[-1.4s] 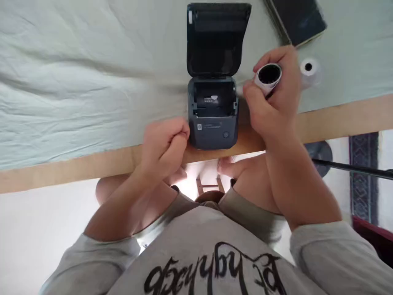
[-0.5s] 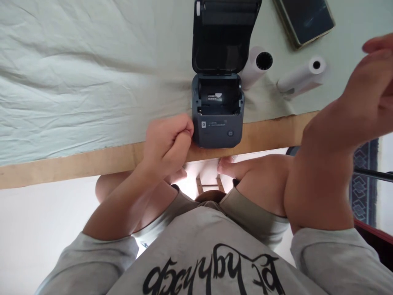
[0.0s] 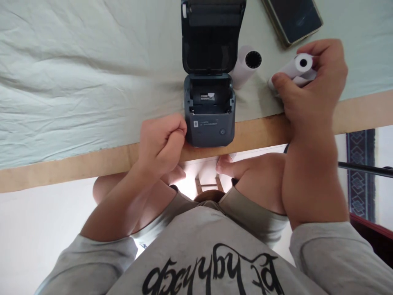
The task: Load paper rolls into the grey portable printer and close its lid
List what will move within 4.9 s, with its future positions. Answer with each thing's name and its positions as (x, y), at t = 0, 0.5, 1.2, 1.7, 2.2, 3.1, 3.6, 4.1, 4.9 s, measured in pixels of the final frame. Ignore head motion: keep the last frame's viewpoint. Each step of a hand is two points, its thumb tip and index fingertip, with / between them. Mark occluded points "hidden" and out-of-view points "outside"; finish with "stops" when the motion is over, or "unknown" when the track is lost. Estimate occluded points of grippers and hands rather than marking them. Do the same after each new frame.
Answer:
white paper roll with narrow core: (293, 71) (297, 67) (222, 77) (201, 125) (194, 122) (194, 118) (190, 122) (188, 120) (212, 80)
left hand: (177, 134)/(179, 144) (176, 134)/(179, 144) (178, 133)/(179, 145) (192, 136)/(183, 104) (195, 135)/(181, 111) (214, 136)/(192, 95) (199, 144)/(177, 102) (201, 133)/(180, 96) (208, 136)/(197, 87)
right hand: (275, 85)/(293, 57) (286, 81)/(294, 57) (223, 87)/(225, 79) (202, 134)/(210, 128) (207, 130)/(206, 124) (201, 119)/(215, 129) (196, 131)/(204, 136) (196, 128)/(200, 140) (224, 94)/(220, 94)

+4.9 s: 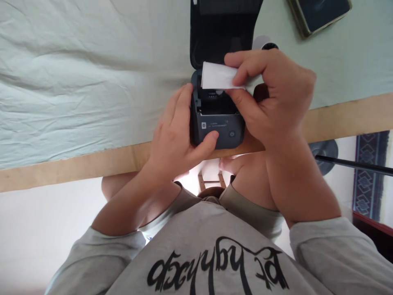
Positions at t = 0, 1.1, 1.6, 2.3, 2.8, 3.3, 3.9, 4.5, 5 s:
white paper roll with narrow core: (223, 77) (219, 111) (219, 112) (220, 124) stops
left hand: (215, 137)/(206, 85) (211, 127)/(202, 85) (212, 135)/(190, 77) (214, 129)/(212, 96) (217, 133)/(206, 89) (216, 141)/(201, 91) (224, 156)/(196, 92) (223, 154)/(203, 95) (209, 135)/(201, 97)
right hand: (236, 92)/(233, 94) (253, 109)/(250, 117) (269, 35)/outside (236, 93)/(258, 125) (231, 95)/(253, 127) (239, 102)/(255, 128) (244, 84)/(259, 114) (232, 97)/(259, 117) (244, 88)/(273, 93)

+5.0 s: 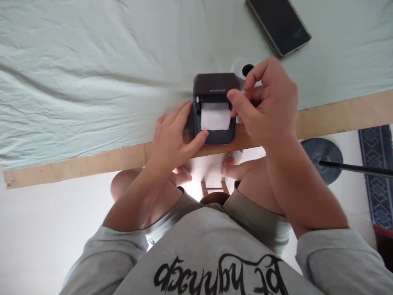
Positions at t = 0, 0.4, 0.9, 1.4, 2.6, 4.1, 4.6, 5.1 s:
white paper roll with wide black core: (243, 70) (243, 70) (243, 70) (243, 70) (245, 80) (252, 81) (243, 76) (217, 86)
white paper roll with narrow core: (216, 116) (215, 111) (221, 89) hidden (283, 61) stops
left hand: (206, 132)/(199, 103) (207, 132)/(200, 103) (189, 128)/(199, 104) (191, 127)/(197, 103) (194, 126)/(197, 102) unknown
right hand: (229, 93)/(249, 95) (223, 104)/(218, 103) (237, 93)/(228, 91) unknown

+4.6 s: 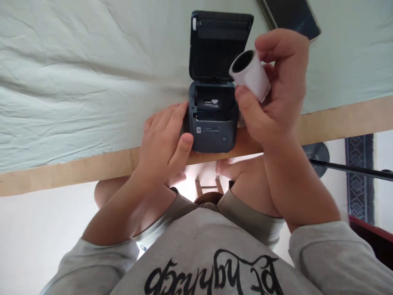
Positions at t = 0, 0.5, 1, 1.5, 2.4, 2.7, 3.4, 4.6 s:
white paper roll with wide black core: (251, 76) (218, 87) (212, 100) (212, 113) (215, 118) (215, 130) stops
left hand: (194, 134)/(195, 103) (198, 133)/(196, 104) (198, 133)/(196, 104) (197, 131)/(198, 107) (204, 134)/(197, 106) (204, 134)/(198, 107) (205, 136)/(207, 101) (206, 135)/(198, 92)
right hand: (235, 97)/(246, 45) (221, 98)/(221, 91) (216, 100)/(222, 100) (219, 129)/(217, 131) unknown

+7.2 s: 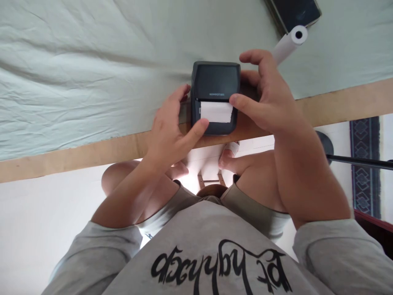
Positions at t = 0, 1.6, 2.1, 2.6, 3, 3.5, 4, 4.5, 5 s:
grey portable printer with hinged lid: (215, 97) (203, 101) (208, 100) (211, 101) (210, 101) (211, 97) stops
white paper roll with wide black core: (216, 111) (235, 66) (357, 78) (343, 61) (331, 46) stops
white paper roll with narrow core: (290, 44) (290, 44) (290, 44) (290, 44) (283, 49) (258, 67) (258, 68) (220, 79) (219, 65)
left hand: (209, 124)/(197, 88) (175, 110)/(190, 87) (191, 116)/(198, 92) (196, 117)/(199, 92) (197, 117)/(199, 92) (198, 116)/(197, 90) (200, 115)/(197, 89) (208, 119)/(199, 89) (206, 122)/(198, 90)
right hand: (229, 102)/(238, 64) (244, 74)/(228, 43) (323, 74)/(347, 71) unknown

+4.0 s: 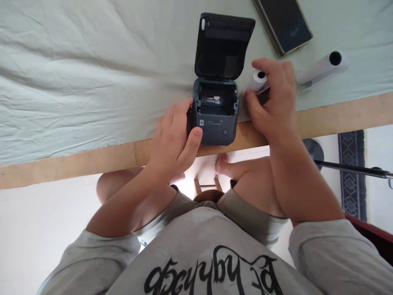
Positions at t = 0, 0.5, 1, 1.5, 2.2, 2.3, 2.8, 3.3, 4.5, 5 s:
white paper roll with narrow core: (257, 83) (222, 93) (220, 80) (216, 108) (217, 112) (217, 122) stops
left hand: (203, 130)/(198, 101) (209, 131)/(200, 101) (207, 133)/(200, 103) (203, 126)/(198, 105) (205, 127)/(197, 104) (205, 127)/(197, 104) (215, 132)/(211, 102) (216, 134)/(211, 102) (215, 138)/(204, 96) (216, 137)/(204, 95)
right hand: (252, 95)/(252, 64) (228, 105)/(212, 84) (226, 89)/(222, 90) (224, 118)/(220, 123) (256, 83)/(274, 34) (261, 80)/(271, 45) (223, 100)/(223, 81) (219, 104)/(220, 84) (226, 99)/(223, 82) (226, 96)/(232, 93)

